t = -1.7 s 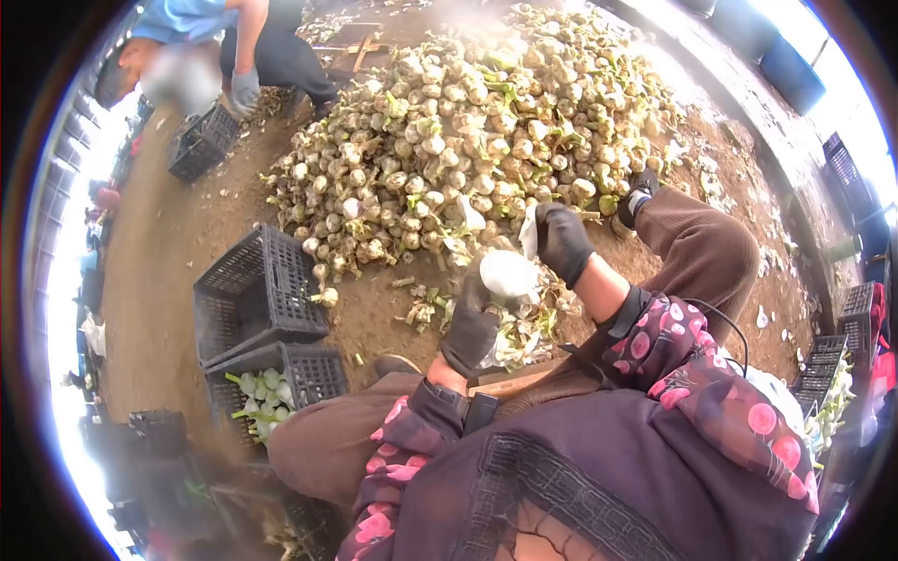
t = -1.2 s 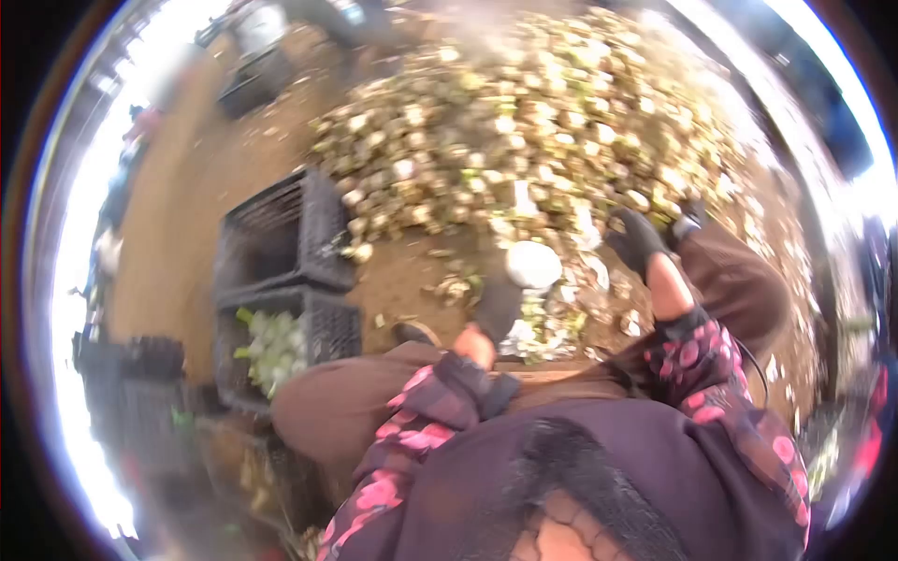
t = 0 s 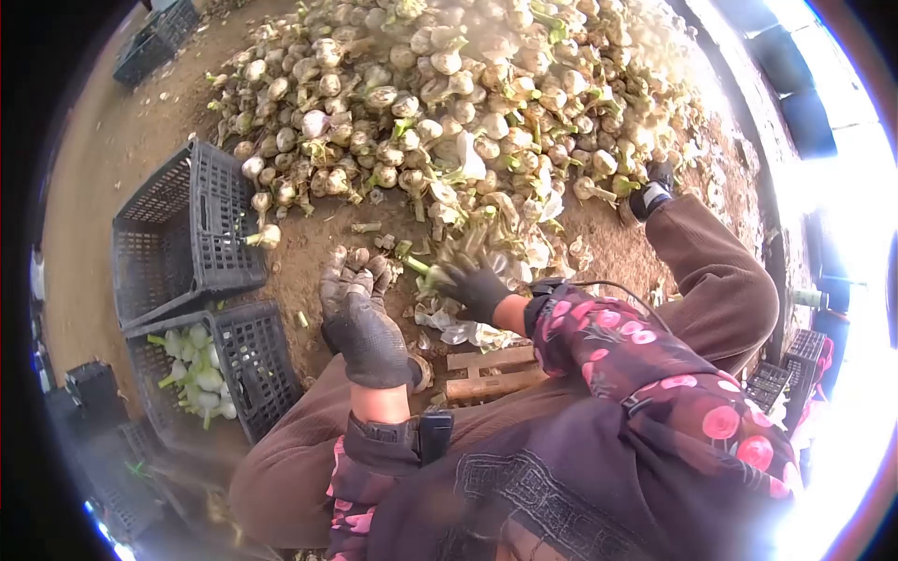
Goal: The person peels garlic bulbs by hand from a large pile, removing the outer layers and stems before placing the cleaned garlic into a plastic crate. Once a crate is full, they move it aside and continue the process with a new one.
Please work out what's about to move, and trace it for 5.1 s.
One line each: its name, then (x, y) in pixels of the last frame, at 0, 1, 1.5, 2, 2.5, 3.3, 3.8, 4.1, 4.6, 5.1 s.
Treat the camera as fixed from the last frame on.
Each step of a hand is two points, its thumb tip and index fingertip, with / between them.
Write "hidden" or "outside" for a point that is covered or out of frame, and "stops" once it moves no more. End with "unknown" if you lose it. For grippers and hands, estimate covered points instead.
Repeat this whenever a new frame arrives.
garlic bulb with green stem: hidden hidden (623, 156) (649, 282) (619, 297) (626, 284) (635, 295) (605, 275) (674, 298) (615, 285)
left hand: (359, 276)/(342, 250) (452, 246)/(442, 220) (509, 241)/(502, 211) (588, 272)/(597, 239) (561, 265)/(564, 260) (553, 260)/(553, 211) (566, 277)/(578, 252) (499, 250)/(502, 231) (503, 288)/(506, 246) (578, 291)/(559, 227)
right hand: (463, 314)/(443, 288) (623, 243)/(626, 237) (609, 172)/(606, 170) (634, 281)/(630, 218) (578, 301)/(590, 244) (608, 266)/(590, 232) (609, 249)/(572, 248) (650, 267)/(604, 240) (635, 254)/(611, 223) (605, 258)/(584, 228)

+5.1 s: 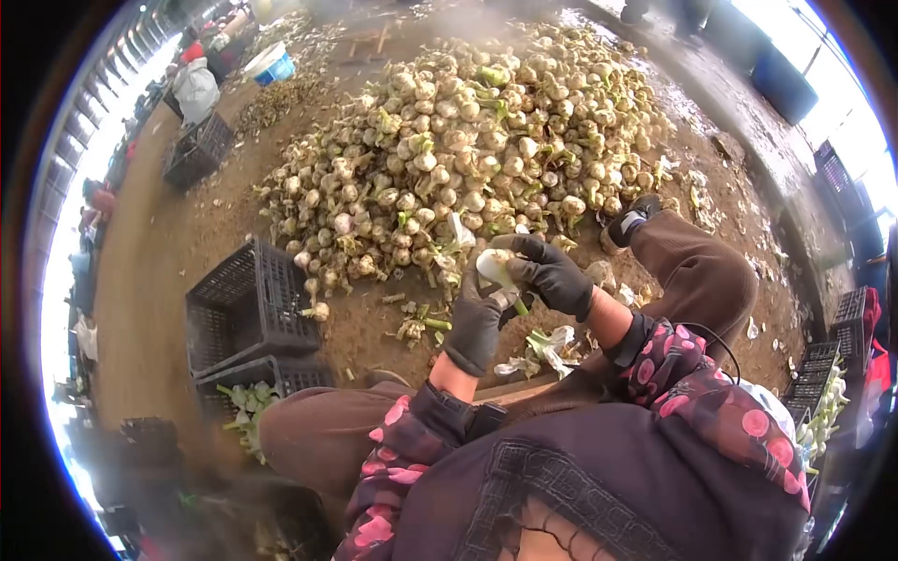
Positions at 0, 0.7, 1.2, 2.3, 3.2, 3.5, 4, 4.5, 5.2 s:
garlic bulb with green stem: (497, 266) (497, 271) (472, 295) (480, 339) (252, 416) hidden hidden hidden hidden
garlic bulb with green stem: (572, 205) (572, 205) (572, 205) (572, 205) (572, 205) (569, 186) (494, 247) (491, 280) (491, 265)
left hand: (507, 291)/(487, 252) (500, 306)/(500, 258) (495, 299)/(502, 295) (503, 358)/(511, 352) (292, 366)/(292, 359) (396, 287)/(393, 277) (479, 270)/(470, 255) (469, 270)/(491, 263) (471, 279)/(464, 250)
right hand: (513, 260)/(498, 246) (523, 254)/(521, 267) (514, 256)/(512, 247) (500, 258)/(503, 256) (528, 266)/(536, 264) (561, 209)/(562, 195) (493, 262)/(492, 242) (494, 302)/(500, 254) (493, 285)/(496, 242)

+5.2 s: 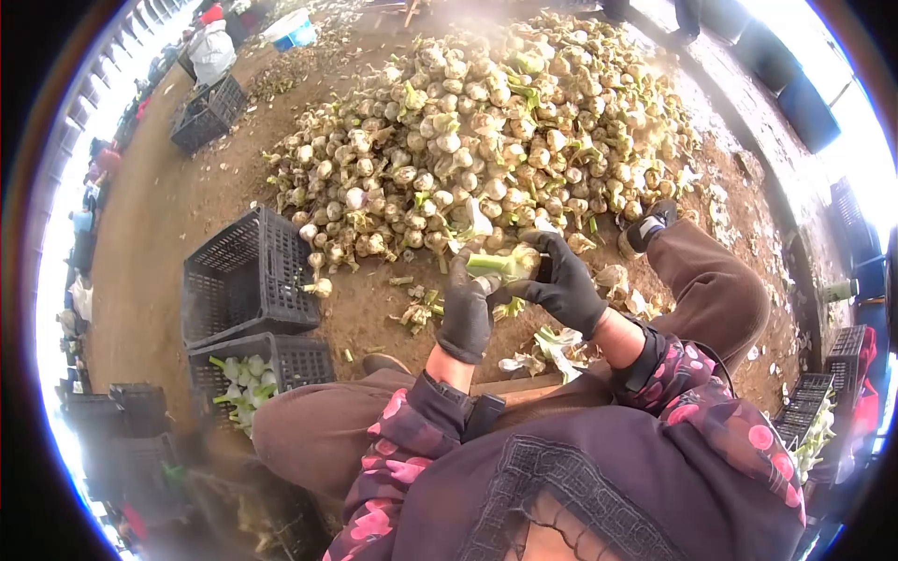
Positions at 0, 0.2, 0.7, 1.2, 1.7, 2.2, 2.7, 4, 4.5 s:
garlic bulb with green stem: (516, 264) (519, 267) (530, 279) (512, 273) (517, 284) (510, 274) (535, 285) (496, 287) (518, 293)
left hand: (493, 275)/(487, 243) (501, 286)/(502, 240) (500, 292)/(505, 284) (510, 282)/(508, 254) (516, 316)/(503, 264) (512, 304)/(500, 259) (516, 315)/(522, 274) (501, 302)/(497, 276) (509, 320)/(523, 286)
right hand: (516, 285)/(525, 240) (536, 247)/(521, 253) (555, 252)/(524, 255) (532, 264)/(517, 245) (524, 279)/(536, 284) (534, 273)/(547, 277) (544, 251)/(546, 255) (516, 278)/(519, 266) (552, 232)/(554, 232)

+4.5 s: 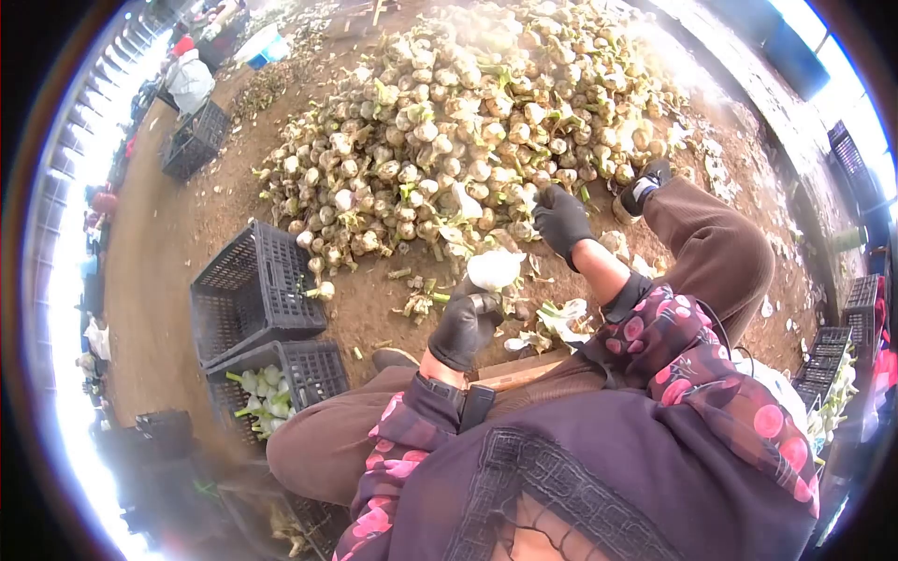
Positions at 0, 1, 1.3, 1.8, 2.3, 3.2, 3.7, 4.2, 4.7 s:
garlic bulb with green stem: (492, 271) (268, 364) (236, 411) hidden hidden hidden hidden hidden hidden
garlic bulb with green stem: hidden hidden (490, 209) (455, 258) (459, 275) (467, 263) (482, 278) (468, 270) (474, 275)
left hand: (493, 300)/(505, 264) (291, 353)/(291, 336) (367, 302)/(380, 296) (458, 282)/(442, 259) (458, 263)/(462, 261) (454, 274)/(448, 239) (483, 297)/(487, 291) (486, 283)/(477, 252) (498, 296)/(464, 261)
right hand: (534, 206)/(537, 205) (503, 279)/(512, 276) (496, 235)/(505, 225) (464, 256)/(464, 251) (482, 289)/(472, 246) (487, 247)/(478, 235) (497, 235)/(477, 253) (482, 248)/(470, 245) (485, 284)/(498, 272)

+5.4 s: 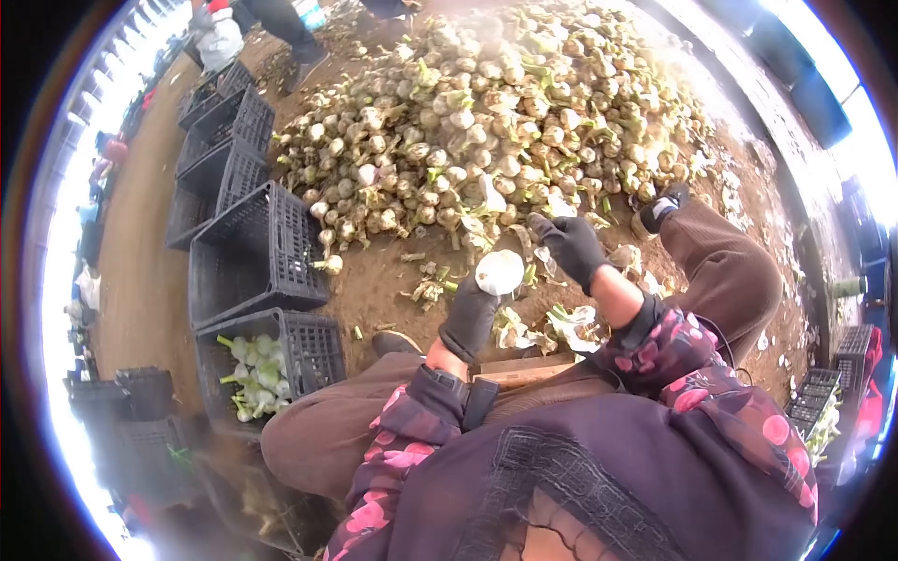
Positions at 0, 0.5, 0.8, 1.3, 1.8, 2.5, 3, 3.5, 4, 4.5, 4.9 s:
garlic bulb with green stem: (500, 272) (474, 292) (407, 272) (362, 285) (254, 339) hidden hidden hidden hidden hidden hidden
left hand: (502, 282)/(505, 261) (487, 297)/(481, 267) (434, 274)/(416, 259) (408, 276)/(399, 270) (394, 293)/(387, 282) (451, 262)/(446, 248) (501, 254)/(502, 243) (550, 286)/(552, 279) (514, 275)/(519, 257) (507, 277)/(508, 257) (485, 272)/(489, 249)
right hand: (533, 227)/(543, 241) (480, 234)/(477, 237) (432, 225)/(418, 222) (367, 288)/(367, 270) (398, 285)/(400, 265) (567, 273)/(567, 251) (579, 260)/(573, 252) (525, 299)/(519, 286) (492, 252)/(488, 240) (483, 208)/(479, 195) (436, 286)/(427, 273)

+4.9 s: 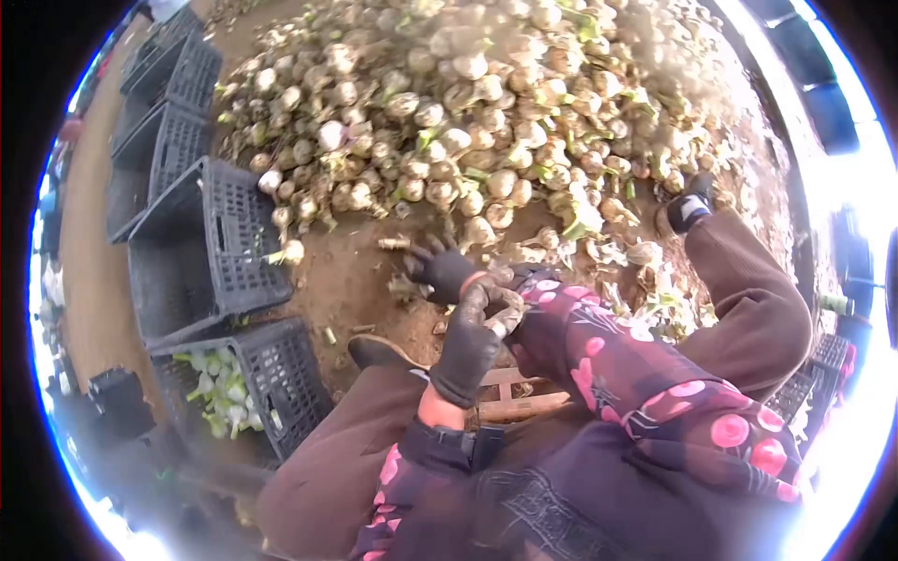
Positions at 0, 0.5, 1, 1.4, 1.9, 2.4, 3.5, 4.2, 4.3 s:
garlic bulb with thin stem: (615, 210) (615, 210) (615, 210) (601, 203) (606, 299) (591, 317) (604, 318) (619, 339) (616, 335)
left hand: (516, 317)/(520, 279) (558, 336)/(557, 315) (577, 339)/(573, 320) (546, 302)/(538, 264) (605, 325)/(603, 282) (590, 349)/(586, 331) (616, 358)/(631, 296) (626, 400)/(653, 334) (623, 403)/(653, 338)
right hand: (426, 288)/(415, 270) (606, 288)/(610, 259) (614, 302)/(608, 289) (618, 219)/(613, 216) (622, 290)/(611, 279) (614, 376)/(630, 321) (633, 317)/(617, 299) (648, 305)/(619, 313) (645, 297)/(615, 300)

